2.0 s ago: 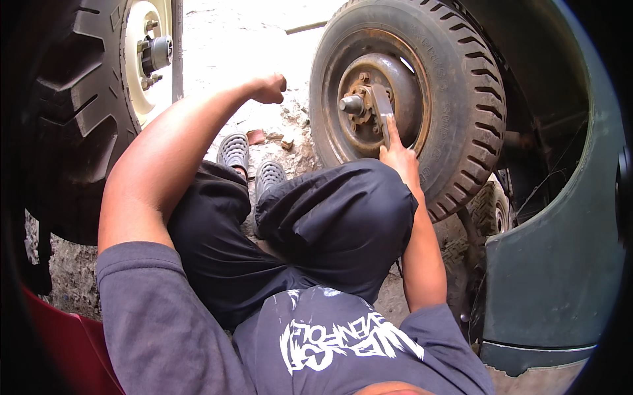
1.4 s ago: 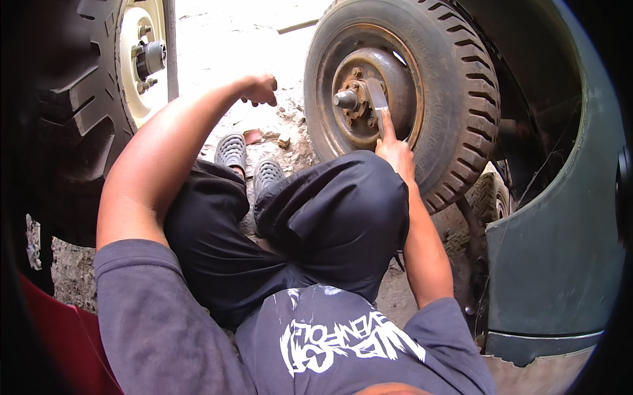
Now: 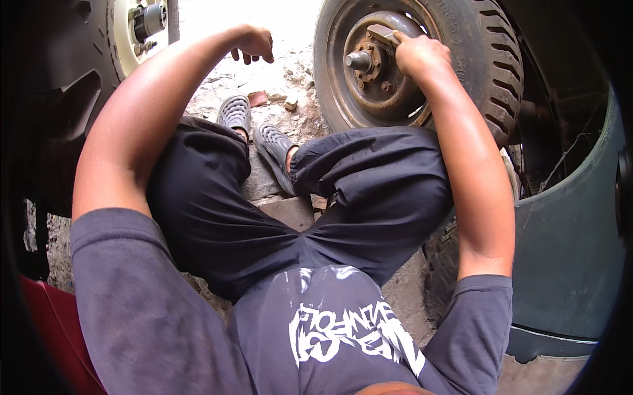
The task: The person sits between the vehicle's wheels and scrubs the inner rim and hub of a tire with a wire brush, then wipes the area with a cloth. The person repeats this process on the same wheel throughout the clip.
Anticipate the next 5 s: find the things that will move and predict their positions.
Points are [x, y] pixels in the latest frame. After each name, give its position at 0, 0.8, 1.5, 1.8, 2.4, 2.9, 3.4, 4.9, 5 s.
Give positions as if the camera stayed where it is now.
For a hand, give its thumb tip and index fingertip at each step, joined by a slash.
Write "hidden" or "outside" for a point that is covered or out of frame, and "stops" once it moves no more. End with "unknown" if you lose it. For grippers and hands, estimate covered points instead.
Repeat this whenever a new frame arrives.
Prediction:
wooden-handled wire brush: [396, 41] [382, 37] [374, 36] [388, 40] [384, 42] [363, 46] [361, 44] [370, 41] [364, 40]
left hand: [268, 62]/[263, 54] [267, 54]/[260, 45] [274, 54]/[267, 47] [276, 58]/[269, 50] [256, 54]/[260, 48] [264, 52]/[265, 43] [267, 54]/[266, 43] [263, 50]/[260, 45] [261, 49]/[258, 44]
right hand: [410, 48]/[395, 33] [392, 40]/[379, 32] [374, 38]/[380, 42] [400, 49]/[389, 37] [391, 45]/[388, 32] [370, 48]/[369, 44] [368, 46]/[368, 39] [371, 44]/[370, 34] [365, 41]/[365, 32]

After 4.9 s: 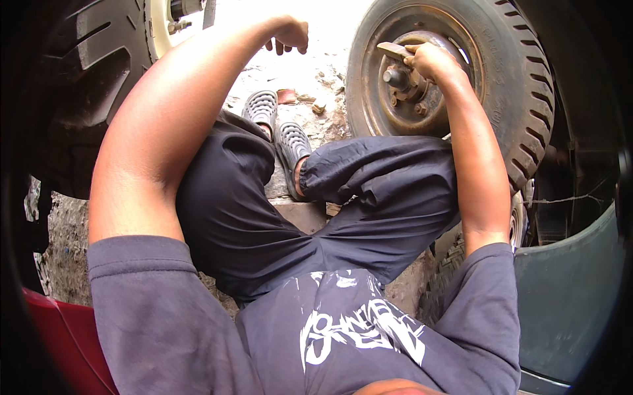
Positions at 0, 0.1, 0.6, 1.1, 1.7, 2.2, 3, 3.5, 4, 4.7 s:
wooden-handled wire brush: [407, 56] [400, 54] [408, 61] [400, 60] [396, 57] [392, 60] [411, 61] [397, 58] [399, 60] [410, 97]
left hand: [299, 48]/[296, 42] [298, 47]/[295, 41] [304, 51]/[299, 44] [302, 53]/[297, 46] [291, 53]/[289, 47] [305, 58]/[297, 50] [326, 65]/[303, 52] [321, 63]/[294, 51] [328, 63]/[303, 57] [328, 63]/[304, 57]
right hand: [407, 60]/[408, 50] [402, 56]/[402, 46] [411, 66]/[408, 55] [406, 66]/[401, 53] [404, 64]/[397, 56] [398, 61]/[400, 59] [414, 63]/[416, 48] [402, 60]/[398, 48] [403, 64]/[403, 51] [401, 119]/[418, 102]

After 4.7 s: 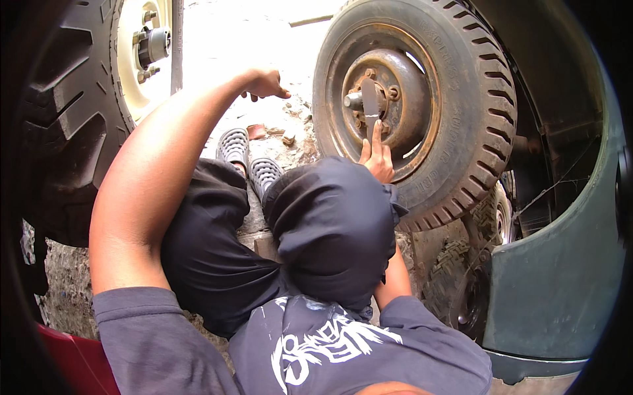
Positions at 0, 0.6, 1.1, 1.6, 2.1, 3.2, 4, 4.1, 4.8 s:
wooden-handled wire brush: [372, 118] [368, 128] [391, 136] [382, 141] [367, 151] [358, 137] [358, 130] [348, 124] [356, 131]
left hand: [289, 97]/[267, 93] [291, 91]/[271, 87] [312, 87]/[292, 80] [330, 75]/[313, 78] [339, 81]/[318, 88] [309, 123]/[311, 142] [292, 120]/[301, 140] [277, 115]/[288, 133] [281, 125]/[287, 136]
right hand: [366, 141]/[380, 121] [360, 148]/[374, 127] [374, 153]/[397, 139] [367, 143]/[392, 126] [364, 179]/[381, 160] [360, 156]/[364, 136] [361, 155]/[366, 134] [350, 148]/[354, 126] [358, 145]/[366, 143]

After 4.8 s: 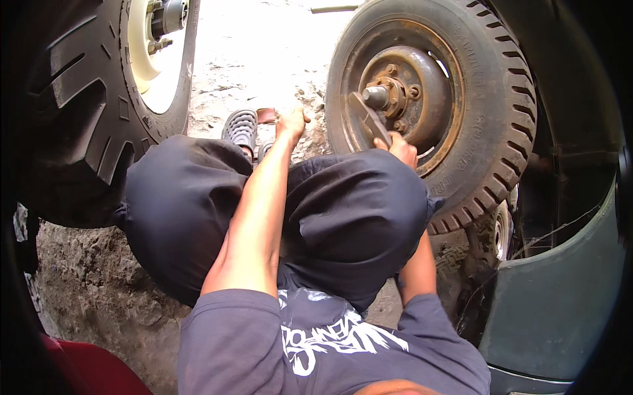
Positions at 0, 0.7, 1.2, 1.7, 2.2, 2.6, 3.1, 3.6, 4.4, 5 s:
wooden-handled wire brush: [376, 124] [370, 112] [373, 111] [378, 109] [386, 112] [392, 110] [377, 113] [346, 90] [349, 120] [355, 99]
left hand: [299, 108]/[303, 121] [315, 101]/[315, 114] [313, 104]/[317, 116] [315, 106]/[316, 119] [317, 110]/[319, 122] [322, 110]/[323, 126] [361, 94]/[375, 120] [341, 82]/[340, 84] [348, 119]/[346, 123] [354, 98]/[350, 102]
right hand: [376, 139]/[385, 139] [369, 125]/[385, 123] [371, 125]/[386, 123] [380, 119]/[391, 115] [395, 118]/[406, 107] [402, 114]/[414, 114] [382, 121]/[394, 117] [414, 89]/[410, 86] [458, 80]/[440, 71] [438, 82]/[429, 72]

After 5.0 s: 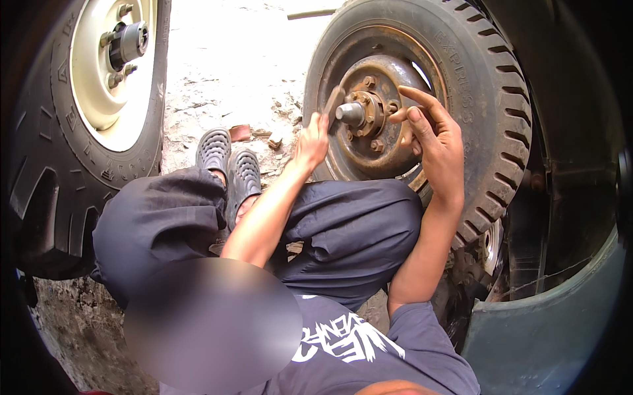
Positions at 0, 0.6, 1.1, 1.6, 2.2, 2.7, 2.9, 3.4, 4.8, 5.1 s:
wooden-handled wire brush: [326, 116] [294, 130] [326, 125] [326, 124] [309, 133] [315, 156] [316, 130] [283, 139] [267, 117] [267, 117]
reddish-brown piece of sandpaper: [240, 132] [240, 132] [240, 132] [240, 132] [240, 132] [240, 132] [240, 132] [240, 132] [279, 105] [355, 92]
left hand: [325, 115]/[322, 118] [297, 118]/[293, 124] [330, 128]/[321, 125] [330, 124]/[319, 127] [312, 135]/[301, 120] [314, 161]/[308, 148] [320, 132]/[310, 121] [285, 143]/[278, 133] [277, 109]/[270, 112] [343, 101]/[330, 96]
right hand: [411, 106]/[401, 91] [414, 105]/[406, 88] [413, 107]/[413, 89] [423, 110]/[421, 85] [413, 112]/[408, 89] [403, 122]/[396, 99] [388, 123]/[381, 102] [379, 137]/[372, 120] [373, 139]/[370, 114] [372, 112]/[380, 86]

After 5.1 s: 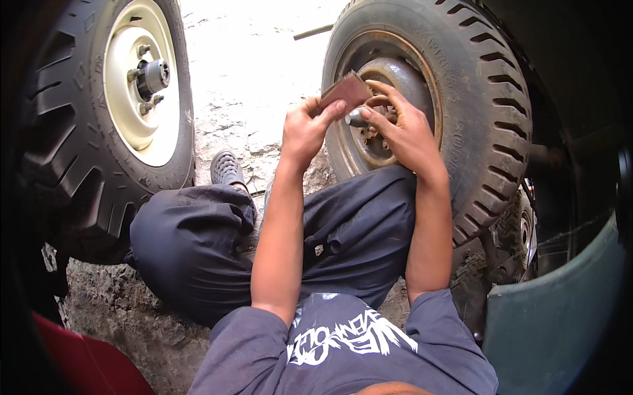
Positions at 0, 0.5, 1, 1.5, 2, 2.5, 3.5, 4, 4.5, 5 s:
reddish-brown piece of sandpaper: [345, 95] [338, 44] [382, 27] [366, 9] outside [430, 21] [402, 50] [459, 82] [481, 109] [490, 128]
left hand: [343, 106]/[333, 104] [330, 59]/[323, 54] [358, 66]/[359, 62] [367, 65]/[368, 63] [364, 66]/[362, 65] [369, 84]/[370, 78] [338, 74]/[339, 75] [403, 90]/[398, 85] [426, 110]/[420, 109] [425, 113]/[421, 116]
right hand: [364, 110]/[371, 85] [341, 55]/[341, 53] [369, 72]/[366, 74] [388, 65]/[377, 73] [388, 68]/[375, 76] [381, 75]/[380, 71] [358, 87]/[351, 71] [511, 150]/[520, 124] [550, 210]/[556, 186] [548, 208]/[552, 186]

